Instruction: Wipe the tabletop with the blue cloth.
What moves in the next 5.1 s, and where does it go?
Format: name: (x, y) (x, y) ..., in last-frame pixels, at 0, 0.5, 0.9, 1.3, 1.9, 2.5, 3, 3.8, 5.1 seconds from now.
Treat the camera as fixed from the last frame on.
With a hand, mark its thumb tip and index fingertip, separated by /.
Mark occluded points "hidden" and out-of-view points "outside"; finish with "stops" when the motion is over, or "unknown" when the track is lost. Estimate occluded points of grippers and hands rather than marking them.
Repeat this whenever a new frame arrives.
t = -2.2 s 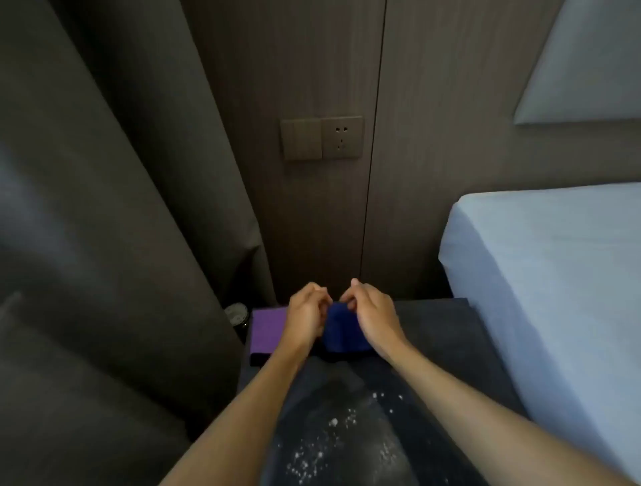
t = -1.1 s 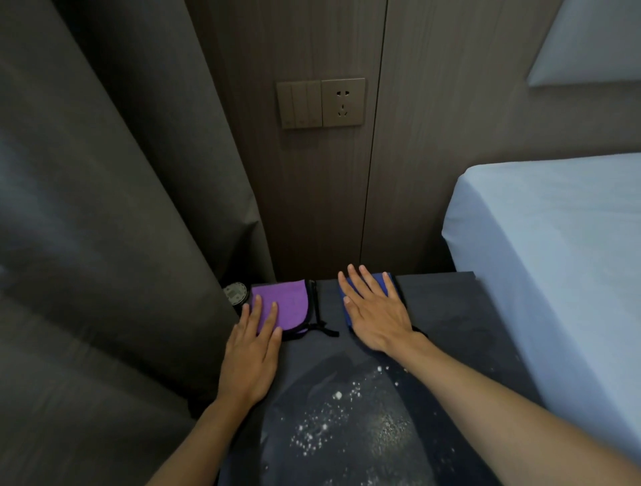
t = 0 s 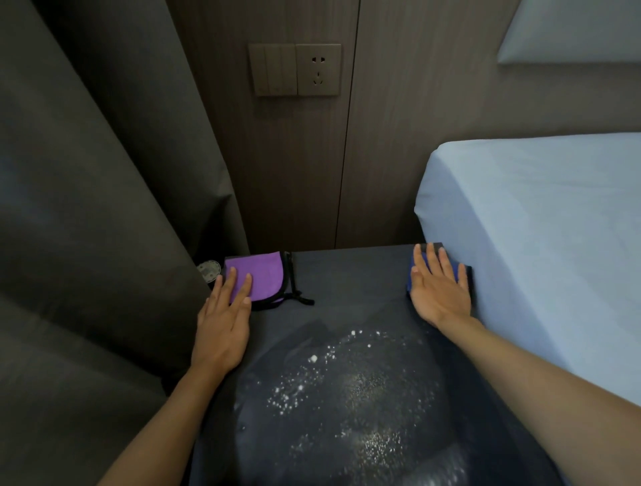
blue cloth with dark gray reverse side: (439, 276) (445, 304) (407, 319) (353, 332) (287, 345) (259, 349) (254, 353) (305, 367) (447, 346)
left hand: (244, 297)/(245, 271) (244, 295)/(246, 271) (247, 296)/(246, 271) (248, 291)/(248, 269) (253, 290)/(248, 270) (255, 292)/(249, 271) (242, 335)/(246, 303) (228, 348)/(228, 324) (240, 344)/(232, 316)
right hand: (418, 267)/(422, 244) (417, 284)/(434, 264) (373, 297)/(398, 279) (318, 313)/(340, 288) (244, 338)/(267, 299) (204, 368)/(209, 329) (219, 387)/(216, 348) (279, 390)/(260, 355) (430, 338)/(416, 304)

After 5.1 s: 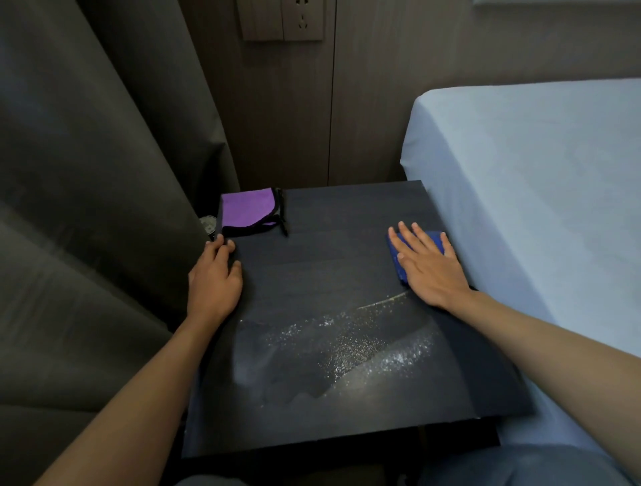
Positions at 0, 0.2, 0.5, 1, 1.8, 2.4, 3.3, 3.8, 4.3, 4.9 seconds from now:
blue cloth with dark gray reverse side: (419, 259) (432, 260) (440, 270) (433, 302) (354, 322) (293, 319) (244, 328) (244, 346) (274, 357) (335, 351)
right hand: (403, 251)/(393, 226) (412, 250)/(408, 224) (418, 254)/(427, 231) (406, 274)/(439, 268) (315, 292)/(349, 278) (255, 299)/(278, 266) (192, 352)/(192, 330) (218, 385)/(198, 364) (269, 396)/(233, 380) (329, 381)/(294, 364)

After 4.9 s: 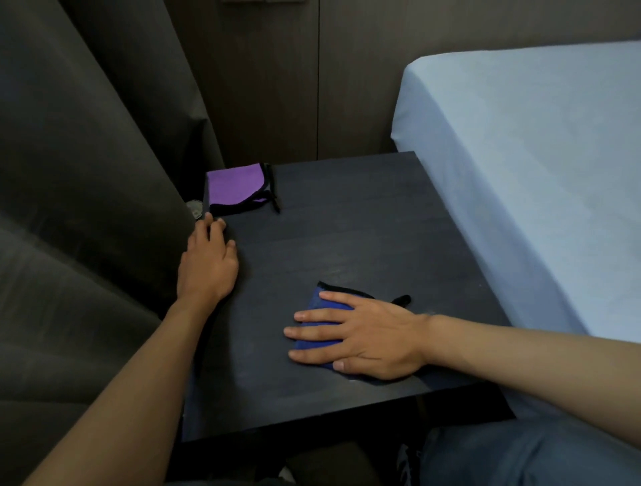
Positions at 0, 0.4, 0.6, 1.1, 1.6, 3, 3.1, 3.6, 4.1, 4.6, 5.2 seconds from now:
blue cloth with dark gray reverse side: (335, 325) (378, 311) (402, 306) (453, 296) (478, 328) (255, 376) (239, 379) (247, 387) (391, 365) (471, 352) (423, 174)
left hand: (233, 239)/(220, 218) (232, 240)/(220, 220) (231, 240)/(219, 220) (232, 240)/(219, 220) (232, 240)/(219, 220) (232, 263)/(228, 249) (236, 263)/(230, 247) (245, 270)/(225, 242) (252, 273)/(224, 242) (252, 258)/(229, 244) (405, 160)/(397, 189)
right hand: (331, 355)/(294, 340) (372, 338)/(336, 318) (390, 325)/(358, 303) (436, 297)/(413, 267) (453, 315)/(466, 281) (199, 387)/(216, 333) (185, 395)/(197, 341) (234, 437)/(200, 405) (386, 399)/(354, 367) (466, 361)/(434, 330) (431, 126)/(411, 111)

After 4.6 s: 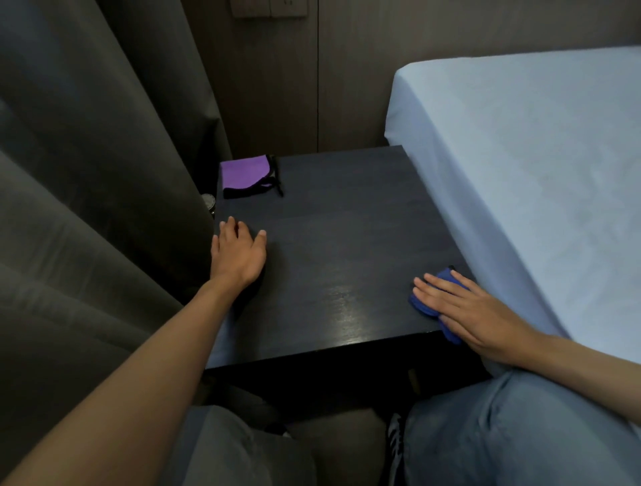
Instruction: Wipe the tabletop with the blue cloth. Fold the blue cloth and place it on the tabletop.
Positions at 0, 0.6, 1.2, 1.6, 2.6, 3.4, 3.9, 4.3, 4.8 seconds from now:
blue cloth with dark gray reverse side: (442, 303) (391, 147) outside outside hidden hidden hidden hidden hidden
left hand: (260, 230)/(240, 220) (374, 133)/(371, 157) outside outside unknown
right hand: (438, 310)/(413, 287) (395, 111)/(380, 99) outside unknown

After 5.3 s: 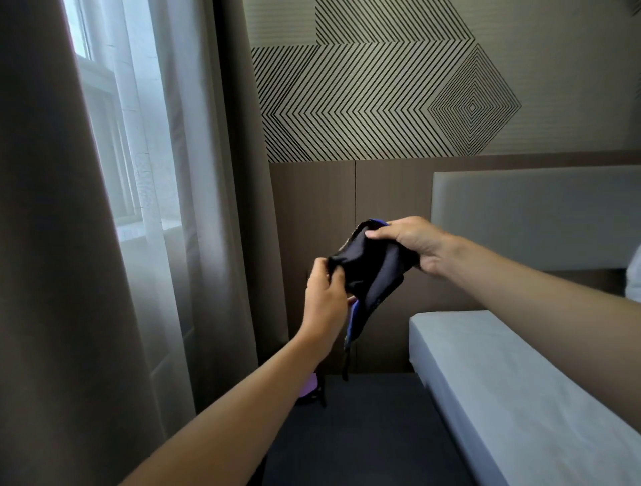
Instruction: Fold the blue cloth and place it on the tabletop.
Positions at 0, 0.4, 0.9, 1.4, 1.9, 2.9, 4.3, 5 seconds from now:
blue cloth with dark gray reverse side: (373, 271) (362, 298) (356, 292) (354, 288) (358, 277) (355, 282) (367, 311) (391, 366)
left hand: (339, 267)/(347, 266) (317, 266)/(328, 267) (336, 291)/(326, 261) (312, 270)/(292, 246) (317, 265)/(312, 272) (344, 246)/(356, 245) (354, 287)/(333, 287) (382, 347)/(380, 350)
right hand: (366, 238)/(368, 238) (395, 295)/(391, 288) (378, 273)/(378, 281) (394, 259)/(390, 244) (396, 233)/(396, 237) (384, 248)/(373, 310) (380, 290)/(379, 293) (402, 352)/(404, 353)

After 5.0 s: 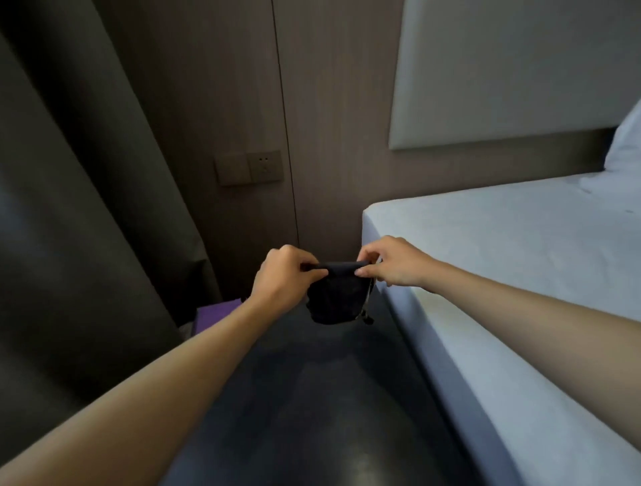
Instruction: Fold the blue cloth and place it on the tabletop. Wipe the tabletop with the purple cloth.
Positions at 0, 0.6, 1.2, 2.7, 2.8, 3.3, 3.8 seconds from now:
blue cloth with dark gray reverse side: (339, 293) (352, 283) (358, 302) stops
purple cloth with black trim: (217, 319) (217, 319) (217, 319) (227, 318) (236, 317) (283, 308) (302, 313)
left hand: (324, 268)/(322, 270) (339, 284)/(342, 275) (358, 308)/(350, 285) (228, 321)/(221, 301) (238, 319)/(229, 299) (286, 311)/(278, 290) (300, 317)/(303, 294)
right hand: (356, 270)/(359, 271) (369, 280)/(363, 278) (366, 304)/(366, 284) (229, 318)/(232, 297) (239, 319)/(240, 297) (289, 309)/(290, 289) (298, 320)/(314, 298)

